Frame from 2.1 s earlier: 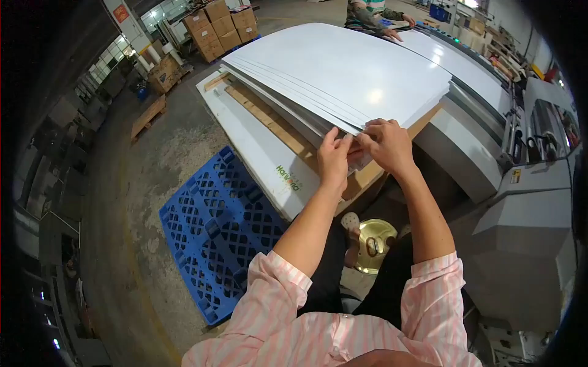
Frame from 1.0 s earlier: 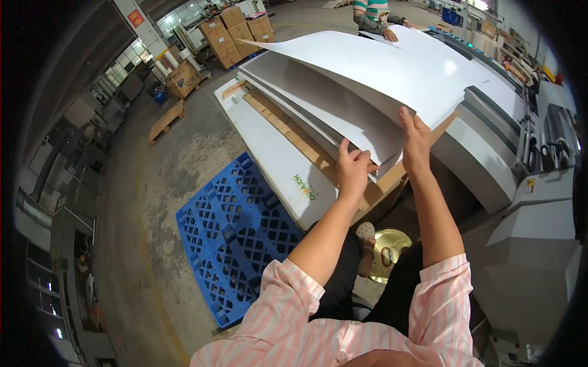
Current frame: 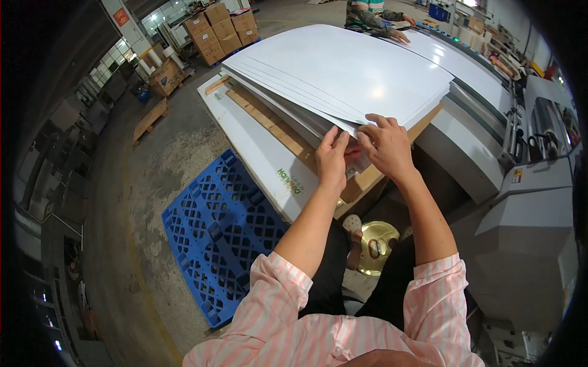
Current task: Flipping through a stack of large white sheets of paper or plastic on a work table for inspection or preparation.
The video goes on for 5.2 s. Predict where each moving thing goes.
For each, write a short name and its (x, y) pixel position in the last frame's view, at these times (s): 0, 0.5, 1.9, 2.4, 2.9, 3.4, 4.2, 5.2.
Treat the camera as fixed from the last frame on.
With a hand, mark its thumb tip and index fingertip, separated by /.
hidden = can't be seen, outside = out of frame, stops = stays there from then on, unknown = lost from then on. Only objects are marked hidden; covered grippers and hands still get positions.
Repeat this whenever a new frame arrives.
bunch of large white sheets: (340, 77) (344, 73) (339, 71) (339, 74) (343, 77) (356, 68) (341, 73) (343, 78)
left hand: (347, 134)/(341, 126) (347, 135)/(337, 127) (351, 136)/(357, 134) (351, 145)/(336, 131) (346, 138)/(344, 128) (358, 165)/(357, 147) (361, 164)/(359, 150) (345, 136)/(347, 130)
right hand: (366, 138)/(365, 131) (368, 120)/(373, 116) (362, 129)/(364, 121) (367, 134)/(362, 127) (368, 142)/(366, 128) (390, 103)/(382, 110) (374, 135)/(368, 122) (358, 130)/(365, 133)

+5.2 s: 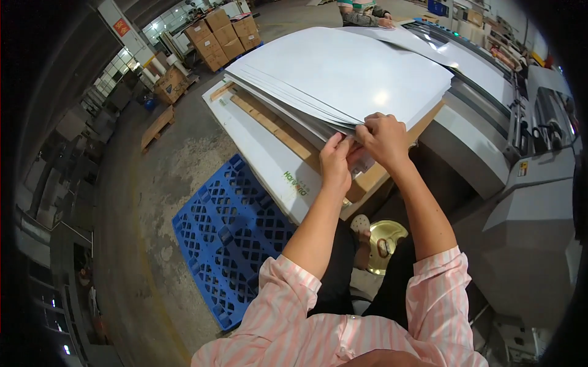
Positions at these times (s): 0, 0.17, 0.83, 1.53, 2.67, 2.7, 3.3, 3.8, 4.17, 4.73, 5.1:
bunch of large white sheets: (342, 79) (344, 73) (356, 66) (344, 77) (339, 76) (339, 74) (344, 73) (343, 79) (346, 78) (334, 75) (338, 67)
left hand: (347, 136)/(349, 130) (352, 139)/(352, 131) (354, 144)/(337, 135) (346, 136)/(346, 128) (347, 136)/(328, 130) (346, 135)/(329, 130) (352, 138)/(358, 143) (348, 137)/(355, 137) (347, 136)/(355, 135) (354, 142)/(359, 143) (355, 137)/(364, 146)
right hand: (360, 130)/(367, 133) (364, 121)/(369, 119) (392, 95)/(382, 99) (369, 139)/(360, 130) (366, 129)/(368, 119) (365, 130)/(367, 119) (365, 125)/(363, 122) (371, 146)/(361, 132) (364, 136)/(364, 134) (379, 134)/(376, 119) (381, 105)/(376, 108)

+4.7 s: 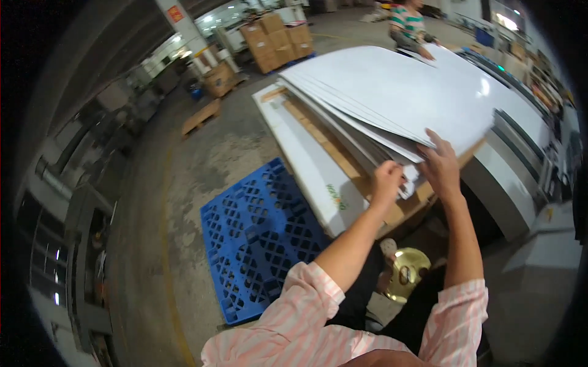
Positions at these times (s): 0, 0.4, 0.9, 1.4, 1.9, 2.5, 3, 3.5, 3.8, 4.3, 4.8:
bunch of large white sheets: (390, 99) (394, 92) (391, 97) (393, 99) (390, 100) (401, 103) (405, 105) (405, 107) (402, 101) (411, 96) (407, 104)
left hand: (400, 167)/(404, 169) (402, 162)/(409, 172) (407, 172)/(408, 175) (406, 169)/(408, 163) (403, 175)/(383, 157) (400, 171)/(396, 159) (405, 187)/(403, 175) (408, 182)/(405, 174) (408, 171)/(406, 166) (401, 169)/(384, 154) (398, 168)/(392, 158)
right hand: (424, 163)/(424, 148) (430, 135)/(424, 138) (415, 158)/(413, 153) (422, 145)/(416, 144) (410, 162)/(408, 156) (414, 174)/(410, 157) (413, 165)/(410, 153) (413, 167)/(410, 155) (411, 157)/(409, 149) (426, 138)/(421, 135) (409, 174)/(405, 159)

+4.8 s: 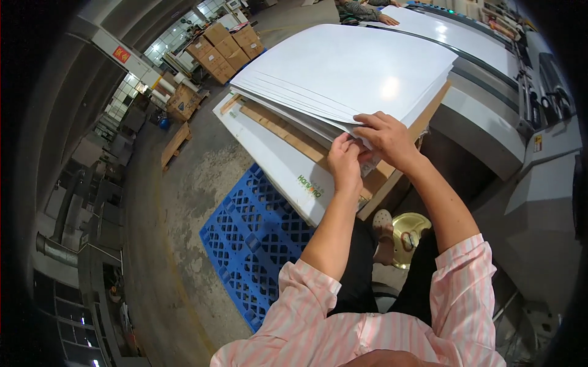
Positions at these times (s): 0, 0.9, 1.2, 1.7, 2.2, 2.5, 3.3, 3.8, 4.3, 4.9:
left hand: (358, 140)/(350, 132) (346, 145)/(338, 138) (340, 149)/(334, 141) (338, 148)/(335, 141) (347, 135)/(347, 131) (352, 134)/(352, 131) (364, 139)/(368, 150) (365, 140)/(368, 141) (368, 142)/(363, 132) (355, 136)/(351, 126)
right hand: (371, 143)/(361, 129) (373, 133)/(366, 123) (371, 133)/(365, 123) (371, 131)/(366, 122) (367, 125)/(365, 115) (366, 121)/(364, 115) (377, 99)/(371, 103) (367, 127)/(366, 122) (377, 97)/(370, 101) (382, 135)/(366, 123)

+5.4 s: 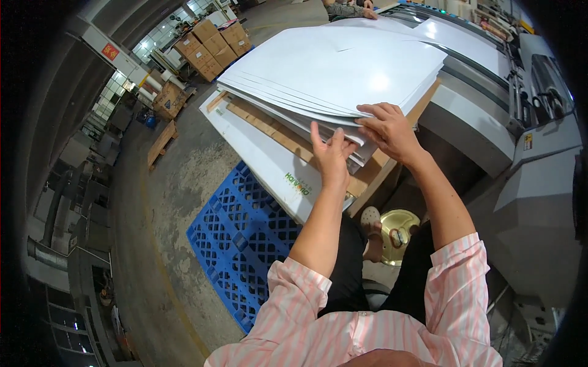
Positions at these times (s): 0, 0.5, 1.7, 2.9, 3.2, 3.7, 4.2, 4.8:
bunch of large white sheets: (334, 73) (330, 71) (333, 76) (343, 76) (352, 71) (348, 68) stops
left hand: (342, 131)/(320, 123) (343, 131)/(317, 129) (353, 137)/(359, 145) (347, 138)/(350, 140) (346, 139)/(350, 141) (338, 132)/(342, 134) (341, 124)/(346, 128) (343, 119)/(348, 123)
right hand: (366, 130)/(362, 121) (363, 125)/(362, 116) (366, 127)/(363, 120) (368, 128)/(368, 125) (383, 124)/(382, 120) (438, 151)/(442, 152) (424, 204)/(429, 206) (418, 204)/(426, 205)

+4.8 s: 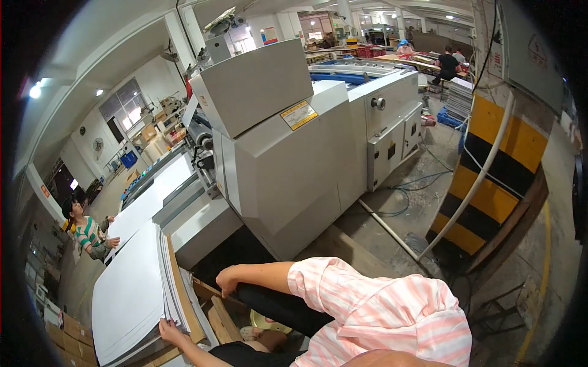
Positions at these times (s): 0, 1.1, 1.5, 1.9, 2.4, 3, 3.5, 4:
right hand: (226, 299)/(231, 292) (227, 291)/(236, 288) (225, 293)/(234, 290) (226, 293)/(235, 290) (225, 286)/(234, 285) (223, 289)/(232, 288) (194, 290)/(199, 289) (161, 284)/(155, 281)

